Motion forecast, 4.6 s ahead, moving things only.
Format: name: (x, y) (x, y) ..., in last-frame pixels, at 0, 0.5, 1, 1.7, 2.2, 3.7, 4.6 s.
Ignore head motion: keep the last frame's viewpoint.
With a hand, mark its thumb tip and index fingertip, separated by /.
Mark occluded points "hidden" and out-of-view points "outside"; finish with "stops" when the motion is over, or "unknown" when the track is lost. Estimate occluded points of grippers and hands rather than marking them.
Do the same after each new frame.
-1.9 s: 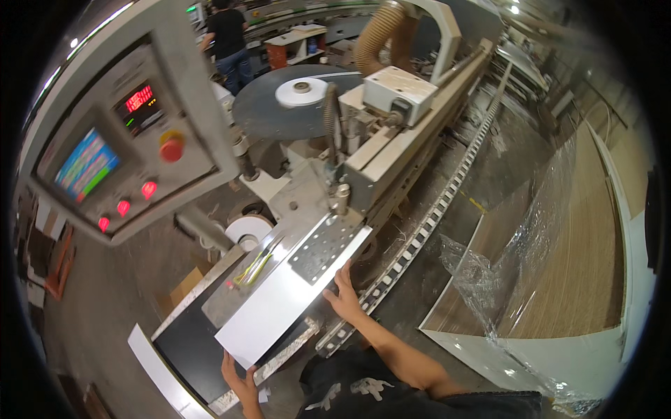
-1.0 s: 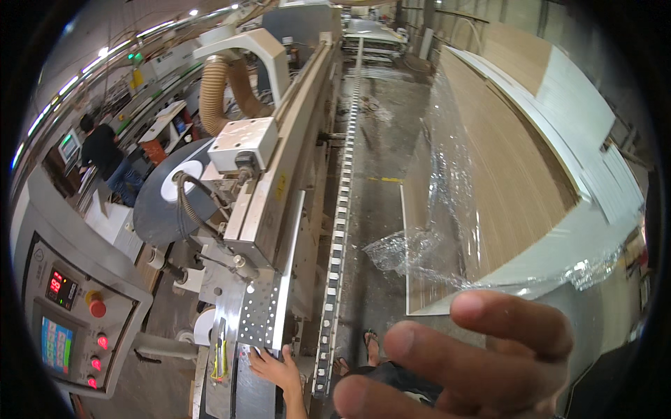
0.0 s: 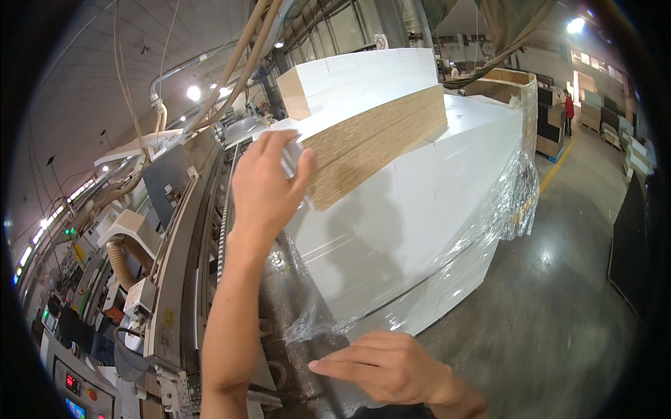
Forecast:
long white laminated board: (362, 110) (336, 128) (210, 369) outside outside (188, 348) hidden
long white laminated board: hidden hidden (280, 156) (280, 156) (280, 156) (280, 156) (357, 113)
left hand: (308, 152)/(289, 131) (262, 189)/(243, 184) unknown
right hand: (351, 368)/(315, 361) (367, 348)/(346, 332) (308, 288)/(281, 274) (246, 414)/outside outside/(232, 411) (277, 405)/(278, 393) (353, 373)/(350, 360)

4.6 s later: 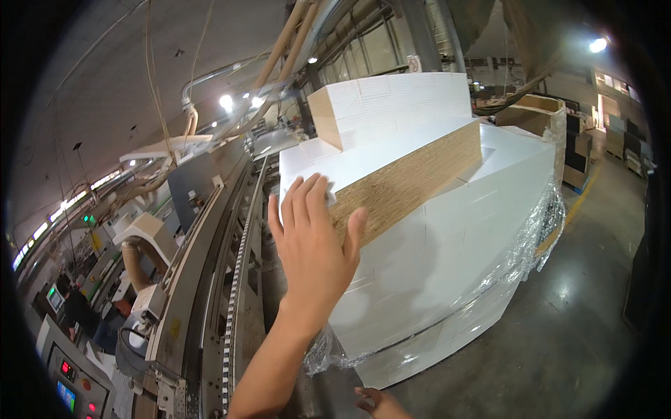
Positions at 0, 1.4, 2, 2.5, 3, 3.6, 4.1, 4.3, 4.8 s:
long white laminated board: (396, 150) outside outside outside (207, 415) (202, 376) hidden hidden hidden
long white laminated board: hidden (295, 229) (295, 229) (295, 229) (295, 229) (295, 229) (295, 229) (295, 229) (388, 160)
right hand: (356, 406)/(355, 392) outside outside/(222, 418) outside/(217, 410) (211, 386)/(215, 369) (201, 394)/(217, 400) (264, 404)/(259, 410) (317, 405)/(302, 410) (378, 399)/(364, 402)

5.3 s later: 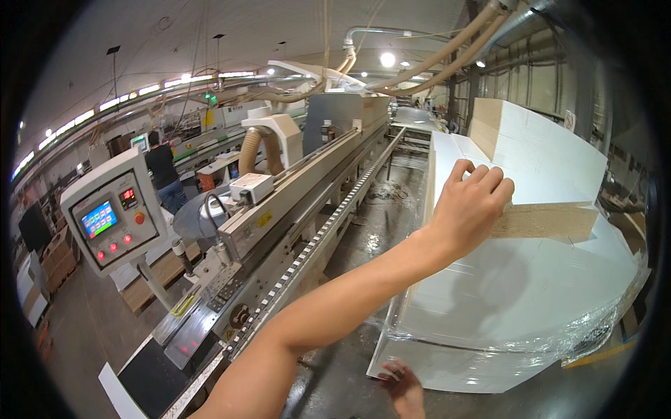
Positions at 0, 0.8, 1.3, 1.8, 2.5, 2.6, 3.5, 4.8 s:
long white laminated board: (529, 186) (248, 333) (202, 360) (200, 348) (218, 327) (221, 323) (261, 280) hidden
long white laminated board: hidden (472, 197) (472, 197) (472, 197) (472, 197) (472, 197) (472, 197) (526, 194)
left hand: (493, 204)/(499, 198) (159, 385)/(162, 376) (174, 417)/(166, 413) (180, 401)/(166, 394) (195, 376)/(176, 366) (200, 372)/(181, 362) (205, 348)/(197, 340) (504, 216)/(500, 193)
right hand: (409, 368)/(394, 361) (278, 353)/(286, 324) (215, 356)/(225, 347) (216, 346)/(231, 329) (236, 318)/(246, 305) (241, 313)/(248, 295) (254, 283)/(251, 299) (392, 371)/(388, 365)

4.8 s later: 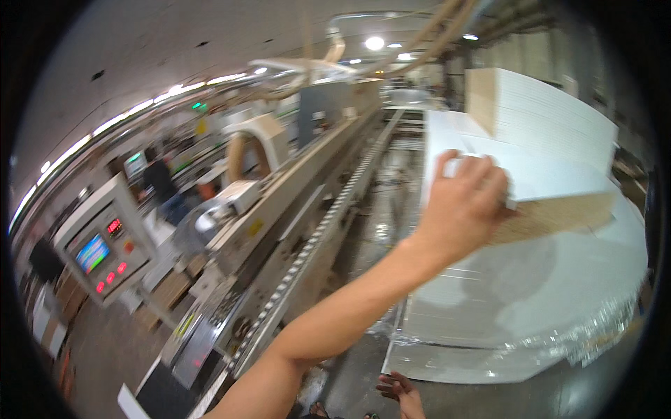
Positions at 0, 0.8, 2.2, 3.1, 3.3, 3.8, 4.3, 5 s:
long white laminated board: (537, 180) (238, 359) (214, 348) (238, 312) (256, 286) hidden hidden hidden
long white laminated board: hidden (431, 193) (431, 193) (431, 193) (431, 193) (431, 193) (569, 188) (523, 220)
left hand: (510, 212)/(502, 183) (128, 401)/(147, 373) (195, 404)/(177, 393) (230, 346)/(214, 340) (209, 354)/(201, 347) (224, 306)/(225, 296) (493, 228)/(491, 187) (380, 257)/(384, 253)
right hand: (395, 381)/(391, 374) (371, 338)/(355, 304) (232, 347)/(236, 329) (230, 322)/(236, 334) (243, 306)/(244, 320) (292, 337)/(286, 337) (386, 397)/(384, 385) (469, 377)/(468, 330)

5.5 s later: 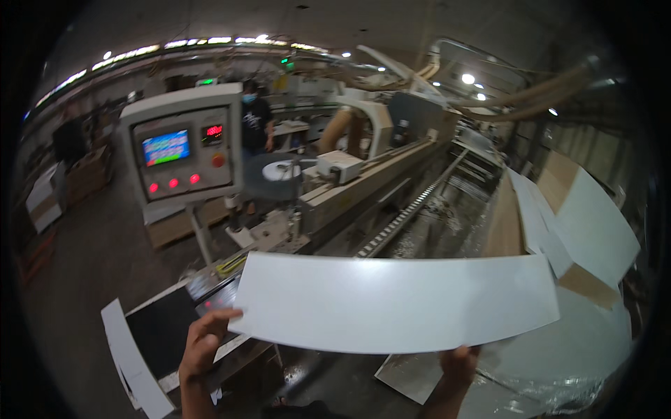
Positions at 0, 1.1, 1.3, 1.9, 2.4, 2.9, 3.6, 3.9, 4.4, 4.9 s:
long white laminated board: (396, 304) (225, 305) (231, 299) (271, 271) (308, 252) (339, 231) hidden hidden hidden hidden
long white laminated board: (587, 253) (587, 253) (587, 253) (587, 253) (587, 253) (587, 253) (590, 264) (589, 266) (539, 260) (322, 322)
left hand: (215, 338)/(236, 316) (192, 363)/(176, 351) (195, 365)/(179, 354) (229, 330)/(216, 316) (272, 296)/(251, 288) (333, 309)/(332, 290) (563, 270)/(572, 248) (564, 265)/(569, 260) (452, 256)/(453, 242) (211, 348)/(207, 333)
right hand: (451, 349)/(461, 312) (250, 312)/(273, 298) (252, 309)/(273, 298) (289, 280)/(303, 264) (334, 296)/(337, 292) (355, 347)/(363, 344) (422, 383)/(424, 379) (422, 385)/(422, 382) (539, 340)/(533, 293) (348, 340)/(360, 320)

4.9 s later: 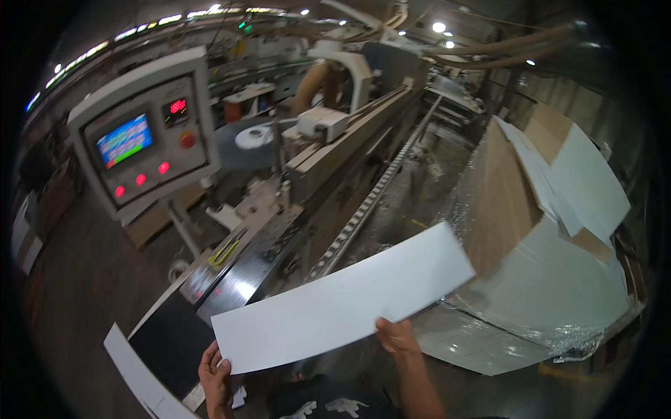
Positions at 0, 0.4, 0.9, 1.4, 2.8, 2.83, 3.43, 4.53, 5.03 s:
long white laminated board: (346, 306) (244, 317) (234, 297) (259, 259) (338, 187) (338, 187) hidden hidden hidden
long white laminated board: (579, 215) (579, 215) (579, 215) (579, 215) (579, 215) (579, 215) (584, 221) (447, 290) (268, 327)
left hand: (229, 360)/(218, 342) (204, 383)/(197, 377) (212, 369)/(192, 358) (226, 347)/(209, 336) (329, 255)/(331, 245) (343, 254)/(345, 243) (571, 238)/(575, 211) (289, 388)/(281, 319) (211, 389)/(197, 375)
right hand: (374, 318)/(380, 293) (272, 306)/(277, 299) (258, 299)/(277, 276) (282, 274)/(289, 255) (348, 280)/(340, 279) (356, 286)/(348, 284) (454, 366)/(446, 359) (548, 325)/(522, 278) (300, 314)/(297, 312)

